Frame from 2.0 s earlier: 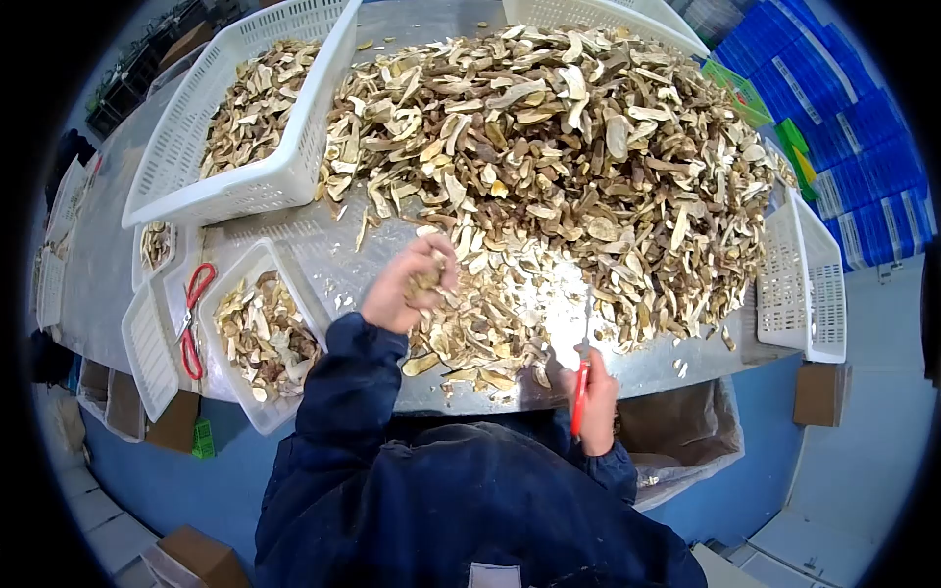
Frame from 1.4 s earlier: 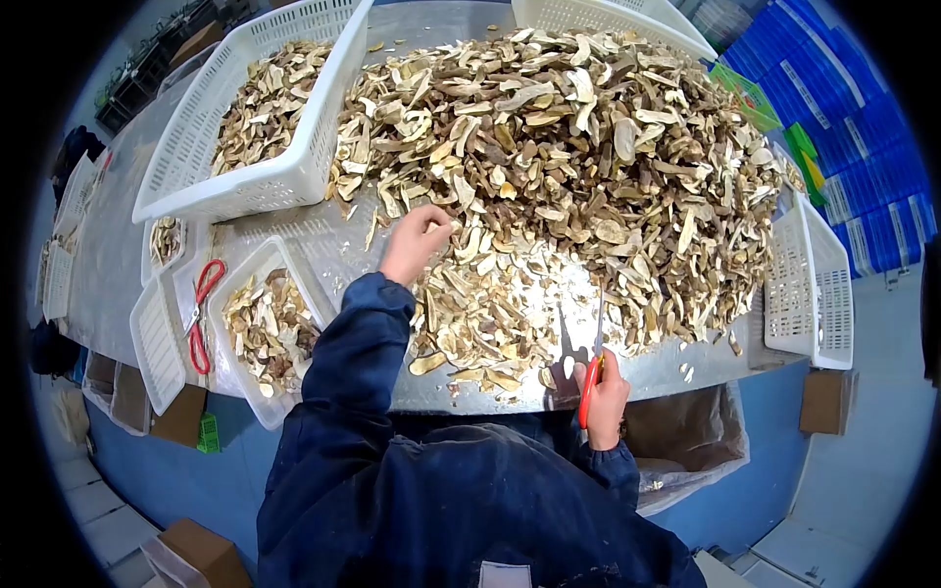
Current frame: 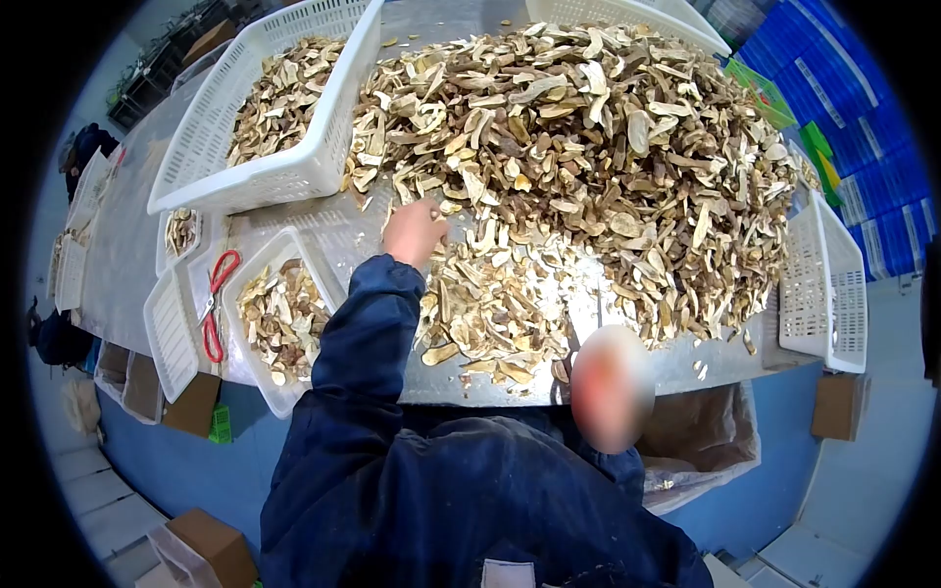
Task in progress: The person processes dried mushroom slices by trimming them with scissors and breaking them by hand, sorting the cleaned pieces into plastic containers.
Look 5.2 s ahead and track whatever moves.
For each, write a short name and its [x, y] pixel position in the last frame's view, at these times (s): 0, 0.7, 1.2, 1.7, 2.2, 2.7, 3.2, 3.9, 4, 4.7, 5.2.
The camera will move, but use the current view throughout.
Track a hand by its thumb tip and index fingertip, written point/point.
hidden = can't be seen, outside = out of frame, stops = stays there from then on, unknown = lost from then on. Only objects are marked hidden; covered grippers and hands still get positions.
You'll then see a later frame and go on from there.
red and yellow scissors: [598, 347] [602, 344] [604, 346] [601, 353] [599, 349] [601, 349] [601, 348] [607, 348] [613, 351] [586, 368] [579, 367]
handful of dried mushroom slices: [414, 234] [427, 235] [437, 236] hidden hidden hidden hidden hidden hidden hidden hidden
handful of dried mushroom slices: hidden hidden hidden hidden hidden hidden [435, 256] [507, 253] [520, 262] [568, 288] [568, 307]
left hand: [440, 224]/[434, 214] [452, 246]/[442, 236] [453, 243]/[452, 246] [267, 263]/[259, 252] [427, 252]/[429, 238] [445, 270]/[447, 259] [444, 211]/[454, 214] [513, 242]/[523, 229] [525, 247]/[538, 240] [558, 283]/[562, 267] [571, 303]/[565, 298]
right hand: [592, 362]/[605, 344] [589, 359]/[612, 341] [600, 356]/[612, 345] [581, 360]/[608, 341] [584, 357]/[611, 341] [582, 359]/[610, 340] [590, 358]/[614, 342] [593, 357]/[617, 341] [592, 362]/[617, 344] [559, 396]/[592, 353] [554, 387]/[585, 348]

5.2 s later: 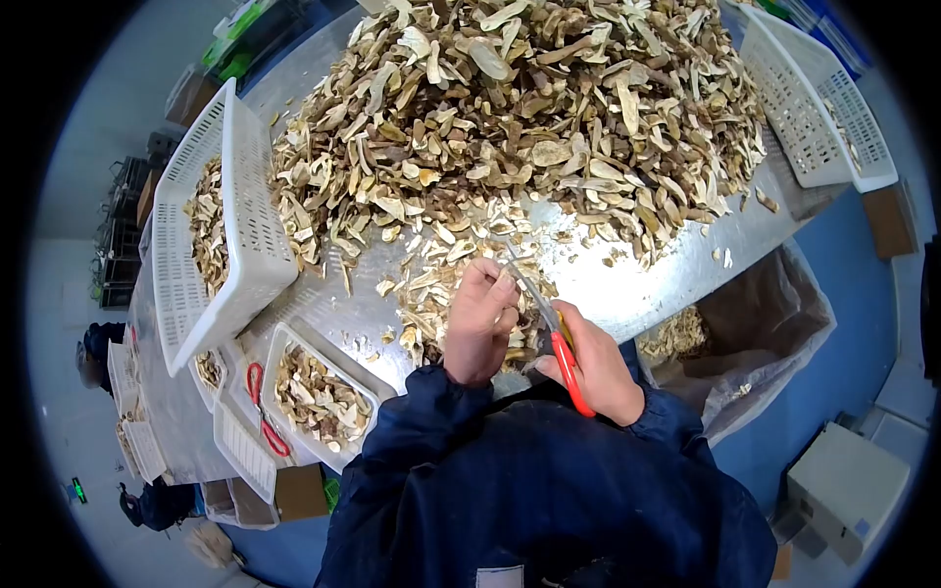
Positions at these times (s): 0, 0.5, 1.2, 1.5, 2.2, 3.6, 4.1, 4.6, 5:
red and yellow scissors: [556, 332] [620, 297] [594, 293] [596, 292] [562, 306] [594, 292] [595, 293] [596, 293] [588, 299]
handful of dried mushroom slices: [504, 282] [412, 282] [399, 280] [417, 269] [470, 238] hidden [395, 250] [455, 253] [464, 257]
left hand: [504, 278]/[498, 275] [392, 265]/[399, 244] [382, 243]/[394, 238] [437, 236]/[438, 222] [467, 240]/[465, 226] [454, 228]/[457, 213] [386, 225]/[406, 221] [468, 256]/[463, 251] [463, 245]/[466, 238]
right hand: [536, 365]/[555, 309] [590, 308]/[612, 277] [566, 310]/[594, 265] [567, 309]/[599, 264] [542, 350]/[567, 288] [575, 314]/[593, 277] [576, 306]/[599, 268] [590, 298]/[593, 297] [563, 334]/[579, 282]

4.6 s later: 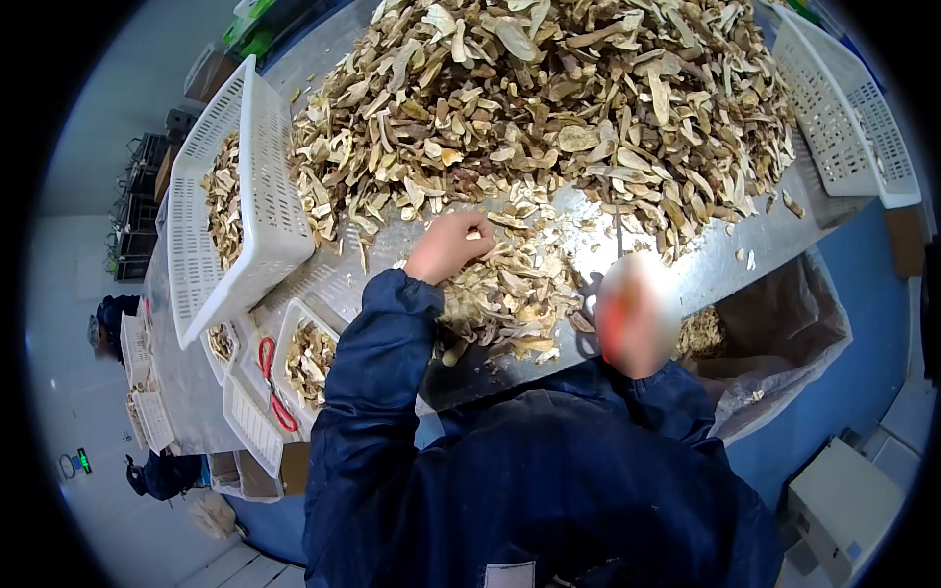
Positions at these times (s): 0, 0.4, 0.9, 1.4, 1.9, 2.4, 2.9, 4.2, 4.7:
red and yellow scissors: [617, 285] [608, 291] [577, 308] [636, 281] [637, 280] [635, 278] [620, 275] [628, 278] [576, 318]
handful of dried mushroom slices: [475, 235] [484, 240] [492, 252] [465, 243] [445, 236] [448, 240] hidden [421, 245] [466, 266]
left hand: [488, 239]/[484, 234] [483, 227]/[487, 220] [513, 243]/[509, 245] [460, 201]/[460, 183] [439, 204]/[451, 205] [419, 201]/[457, 183] [519, 212]/[508, 203] [396, 233]/[404, 230] [453, 270]/[456, 254]
right hand: [611, 291]/[614, 289] [581, 325]/[600, 273] [556, 341]/[577, 292] [616, 293]/[628, 273] [602, 301]/[629, 269] [610, 294]/[628, 265] [594, 291]/[621, 259] [597, 293]/[620, 261] [549, 355]/[568, 291]

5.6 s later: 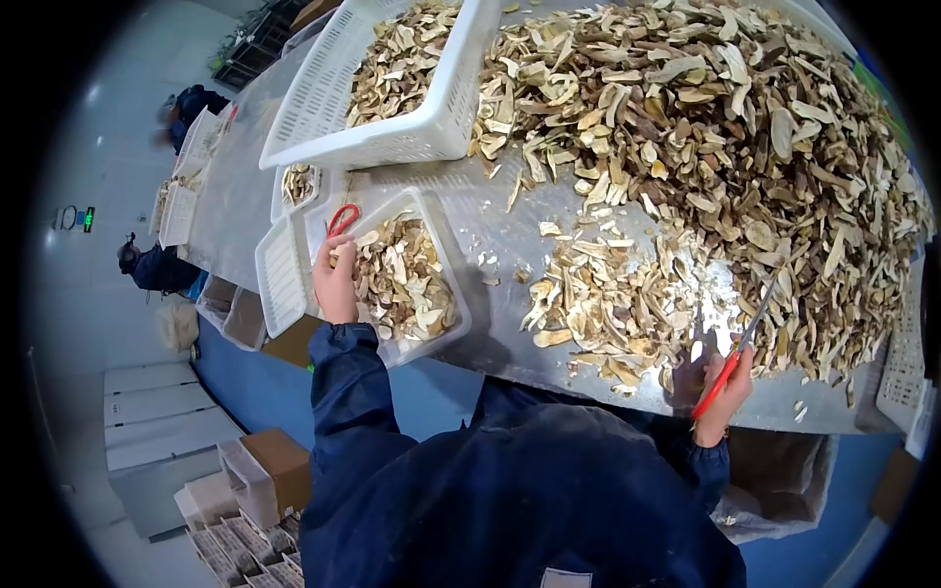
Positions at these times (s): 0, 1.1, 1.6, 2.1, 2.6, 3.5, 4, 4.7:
red and yellow scissors: [738, 350] [706, 334] [713, 350] [713, 350] [713, 350] [713, 350] [707, 337] [566, 198]
shallow white plastic tray: [400, 276] [468, 273] [717, 293] hidden hidden [402, 281] [424, 268] [424, 268]
left hand: [352, 245]/[356, 240] [395, 337]/[399, 327] [553, 290]/[562, 257] [583, 293]/[596, 279] [621, 331]/[643, 289] [412, 331]/[447, 323] [519, 308]/[529, 301] [577, 343]/[546, 275]
right hand: [717, 356]/[735, 338] [711, 354]/[729, 333] [728, 418]/[764, 359] unknown

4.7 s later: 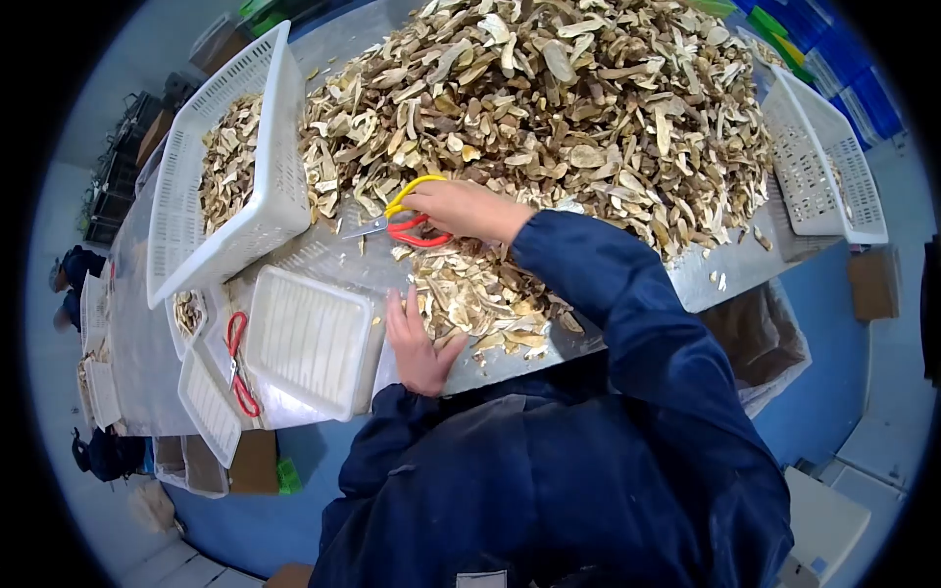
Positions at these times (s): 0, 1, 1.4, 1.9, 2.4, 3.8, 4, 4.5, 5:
heap of dried mushroom scraps: [482, 297] [494, 266] [530, 247] hidden hidden hidden hidden hidden hidden
handful of mushroom crumbs: hidden hidden hidden [499, 264] [499, 264] [498, 247] [500, 247] [749, 358] hidden
left hand: [467, 333]/[411, 289] [490, 258]/[477, 231] [568, 238]/[570, 209] [697, 387]/[722, 321] [516, 334]/[465, 285] [495, 247]/[490, 217] [485, 226]/[482, 205] [750, 375]/[765, 333] [529, 328]/[503, 273]
right hand: [429, 215]/[409, 204] [495, 248]/[496, 224] [586, 232]/[582, 209] [748, 374]/[755, 372] [543, 291]/[582, 252] [504, 236]/[499, 218] [506, 209]/[488, 203] [770, 350]/[762, 322] [569, 308]/[574, 276]

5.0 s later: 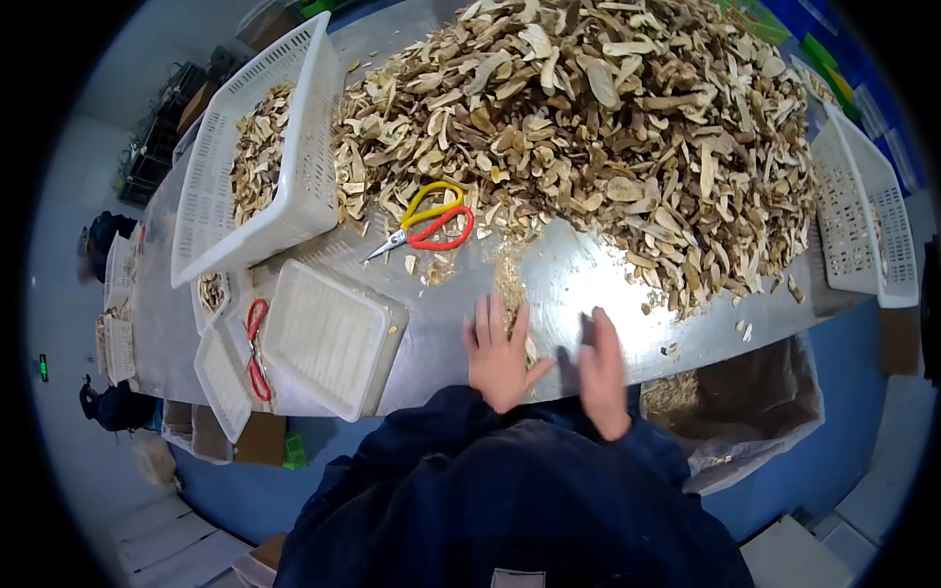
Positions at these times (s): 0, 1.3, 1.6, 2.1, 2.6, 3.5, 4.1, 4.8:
few dried mushroom pieces: hidden hidden hidden hidden hidden [557, 282] [535, 272] [468, 262]
left hand: [543, 359]/[522, 302] [606, 332]/[607, 279] [648, 329]/[643, 274] [552, 303]/[540, 251] [569, 315]/[558, 264] [518, 282]/[521, 255] [527, 286]/[529, 277] [464, 249]/[478, 239]
right hand: [584, 349]/[595, 315] [690, 361]/[683, 342] [660, 359]/[686, 339] [683, 348]/[685, 351] [727, 324]/[741, 307] [584, 290]/[596, 287] [549, 280]/[556, 282] [555, 264]/[554, 251]

